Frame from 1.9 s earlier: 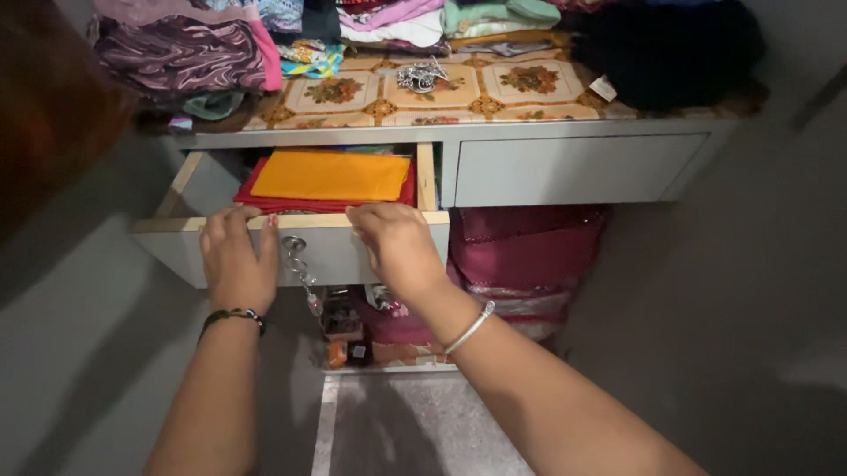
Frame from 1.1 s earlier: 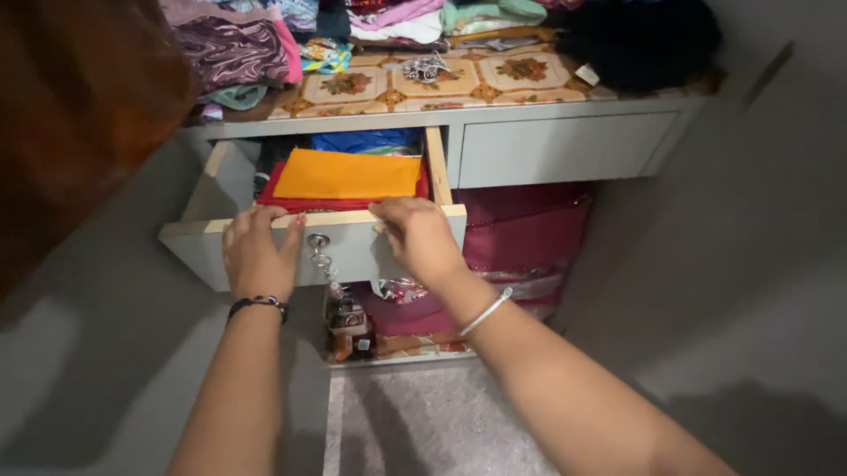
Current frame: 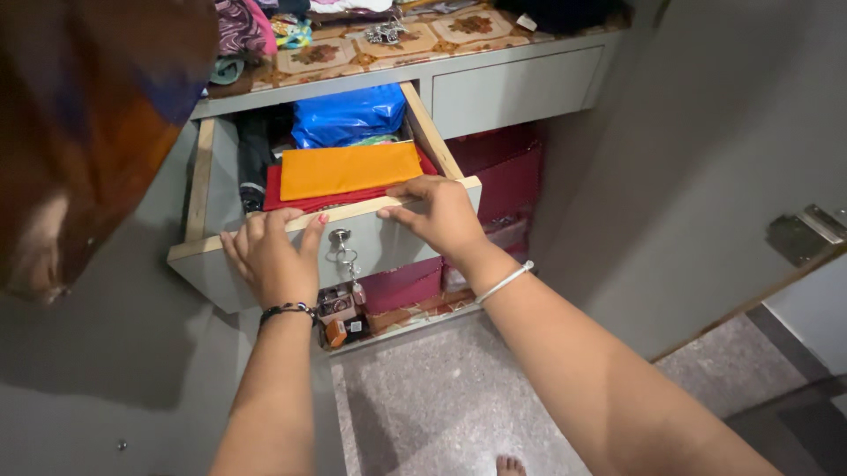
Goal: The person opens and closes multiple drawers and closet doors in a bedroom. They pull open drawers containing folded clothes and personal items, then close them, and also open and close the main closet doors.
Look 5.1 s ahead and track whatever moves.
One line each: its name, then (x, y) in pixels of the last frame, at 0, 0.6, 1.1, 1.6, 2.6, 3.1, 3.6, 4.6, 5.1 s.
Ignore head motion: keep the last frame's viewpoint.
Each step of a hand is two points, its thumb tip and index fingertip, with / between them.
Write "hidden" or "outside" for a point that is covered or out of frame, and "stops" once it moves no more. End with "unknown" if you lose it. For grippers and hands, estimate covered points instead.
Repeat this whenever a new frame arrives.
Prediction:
grey drawer with lock and key: (337, 245) (323, 265) (318, 276) (315, 295) (347, 284) (338, 287) (330, 287) (298, 210) (298, 210)
left hand: (323, 221)/(300, 218) (318, 245)/(291, 240) (329, 264)/(299, 256) (329, 289)/(297, 282) (345, 294)/(313, 290) (339, 296)/(309, 292) (349, 271)/(328, 262) (481, 83)/(465, 78) (476, 46)/(468, 47)
right hand: (383, 214)/(395, 195) (388, 237)/(395, 215) (419, 256)/(417, 237) (429, 285)/(426, 263) (412, 289)/(422, 269) (411, 289)/(419, 270) (428, 282)/(416, 261) (509, 127)/(502, 103) (556, 49)/(549, 39)

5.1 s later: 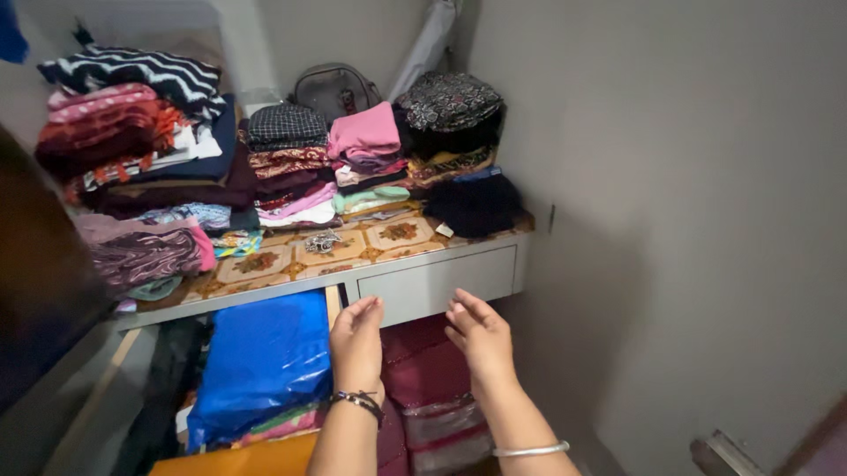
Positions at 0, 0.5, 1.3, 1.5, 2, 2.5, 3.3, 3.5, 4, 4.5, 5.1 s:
plain grey drawer with white clothes: (437, 282) (437, 282) (437, 282) (437, 282) (443, 301) (444, 308) (450, 312) (450, 314) (446, 316) (452, 299) (445, 305)
left hand: (377, 304)/(375, 299) (383, 277)/(379, 279) (376, 290)/(381, 321) (375, 299)/(377, 325) (378, 303)/(382, 329) (379, 309)/(384, 335) (382, 318)/(388, 340) (382, 321)/(387, 344) (380, 331)/(381, 357) (414, 298)/(404, 285) (414, 304)/(403, 291)
right hand: (457, 307)/(456, 291) (468, 278)/(466, 279) (476, 290)/(467, 314) (480, 285)/(461, 317) (485, 284)/(467, 318) (484, 294)/(472, 319) (492, 300)/(482, 325) (494, 303)/(486, 331) (494, 315)/(483, 339) (467, 277)/(473, 270) (450, 287)/(450, 276)

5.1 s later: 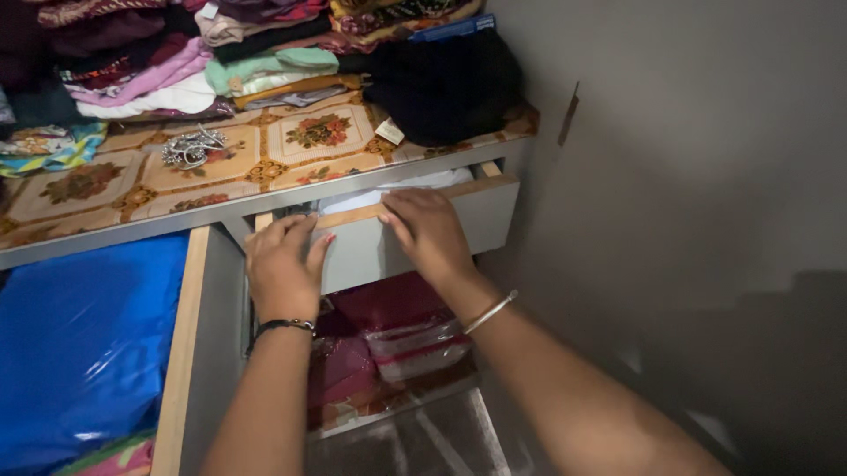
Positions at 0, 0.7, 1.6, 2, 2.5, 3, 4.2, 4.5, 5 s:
plain grey drawer with white clothes: (377, 242) (387, 241) (378, 272) (374, 298) (370, 344) (375, 366) (383, 399) (388, 439) outside
left hand: (330, 240)/(313, 219) (335, 229)/(313, 214) (325, 258)/(315, 243) (326, 283)/(315, 268) (323, 329)/(315, 308) (320, 348)/(316, 330) (309, 377)/(302, 354) (326, 427)/(296, 393) outside/(294, 464)
right hand: (384, 216)/(385, 197) (385, 211)/(389, 194) (388, 242)/(392, 223) (388, 267)/(396, 248) (386, 315)/(405, 286) (389, 336)/(410, 306) (400, 366)/(403, 339) (404, 400)/(405, 375) outside/(417, 454)

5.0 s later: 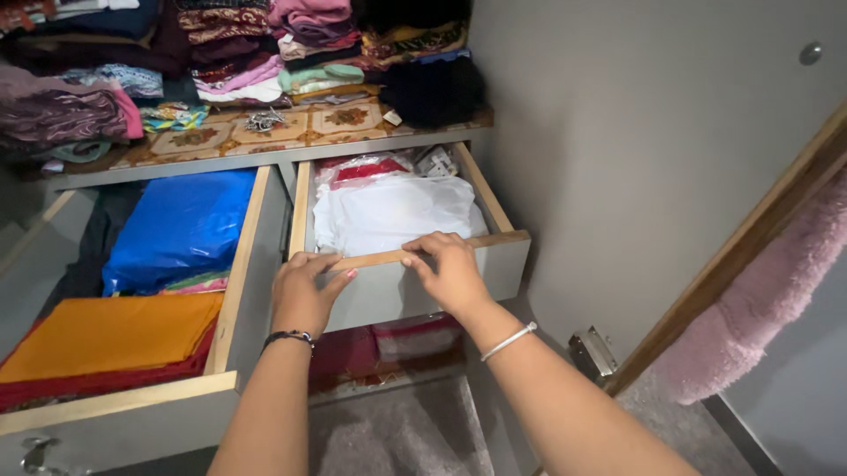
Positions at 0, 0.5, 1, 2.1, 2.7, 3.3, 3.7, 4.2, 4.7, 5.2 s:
plain grey drawer with white clothes: (394, 288) (398, 304) (408, 321) (411, 367) (406, 368) (392, 376) (420, 380) stops
left hand: (353, 275)/(337, 258) (351, 293)/(340, 273) (358, 309)/(352, 288) (364, 359)/(354, 333) (361, 362)/(351, 335) (327, 378)/(322, 344) (345, 405)/(325, 355) (434, 436)/(415, 399) outside/(562, 439) outside
right hand: (405, 260)/(407, 249) (411, 278)/(413, 266) (423, 295)/(426, 280) (421, 348)/(433, 321) (425, 352)/(433, 323) (409, 381)/(406, 333) (417, 407)/(416, 339) outside/(514, 408) outside outside

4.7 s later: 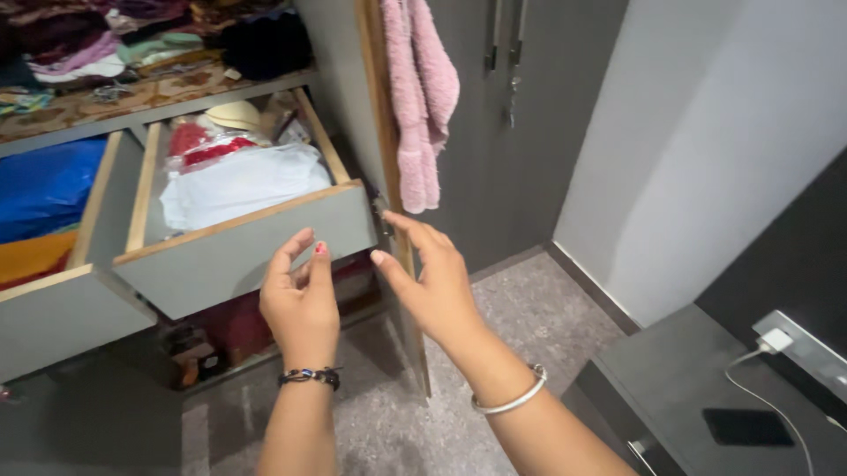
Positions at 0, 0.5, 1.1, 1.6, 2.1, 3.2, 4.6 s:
left hand: (321, 248)/(308, 233) (403, 245)/(393, 227) (514, 251)/(506, 231) (581, 213)/(575, 199) (614, 167)/(611, 157) (664, 133)/(657, 125) (548, 111)/(504, 89)
right hand: (380, 258)/(390, 215) (483, 260)/(497, 223) (580, 265)/(598, 234) (647, 245)/(670, 215) (679, 207)/(706, 181) (727, 151)/(736, 132) (613, 126)/(617, 103)

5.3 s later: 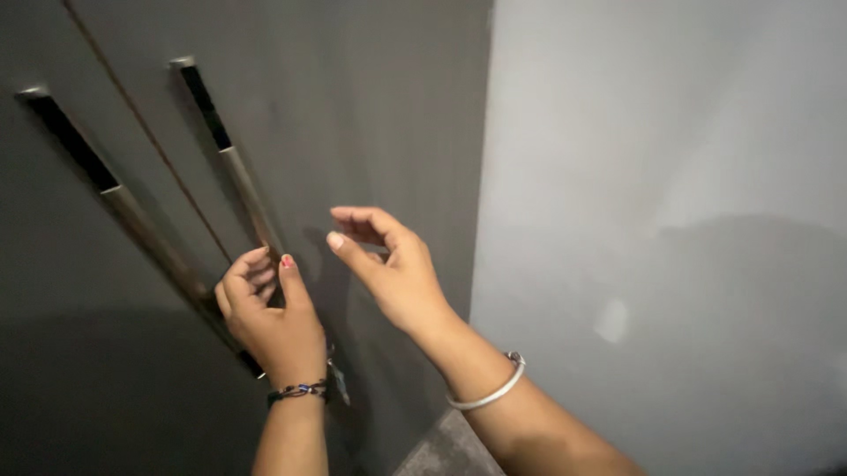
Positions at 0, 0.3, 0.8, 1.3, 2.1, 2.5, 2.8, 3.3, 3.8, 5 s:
dark grey closet door with long handle: (364, 185) (364, 185) (359, 235) (322, 226) (294, 228) (295, 230) (310, 231) (360, 208) (347, 170) (444, 101)
left hand: (285, 257)/(264, 250) (288, 268)/(299, 266) (282, 277)/(294, 274) (266, 268)/(278, 263) (263, 255)/(270, 253) (285, 261)/(293, 256) (293, 251)/(306, 251) (389, 275)/(391, 269) (392, 268)/(398, 254) (450, 174)/(448, 152)
right hand: (336, 241)/(337, 216) (286, 239)/(285, 212) (243, 185)/(230, 186) (201, 173)/(192, 188) (207, 158)/(204, 180) (237, 166)/(233, 190) (240, 154)/(243, 192) (361, 179)/(359, 219) (372, 160)/(363, 193) (457, 155)/(479, 120)

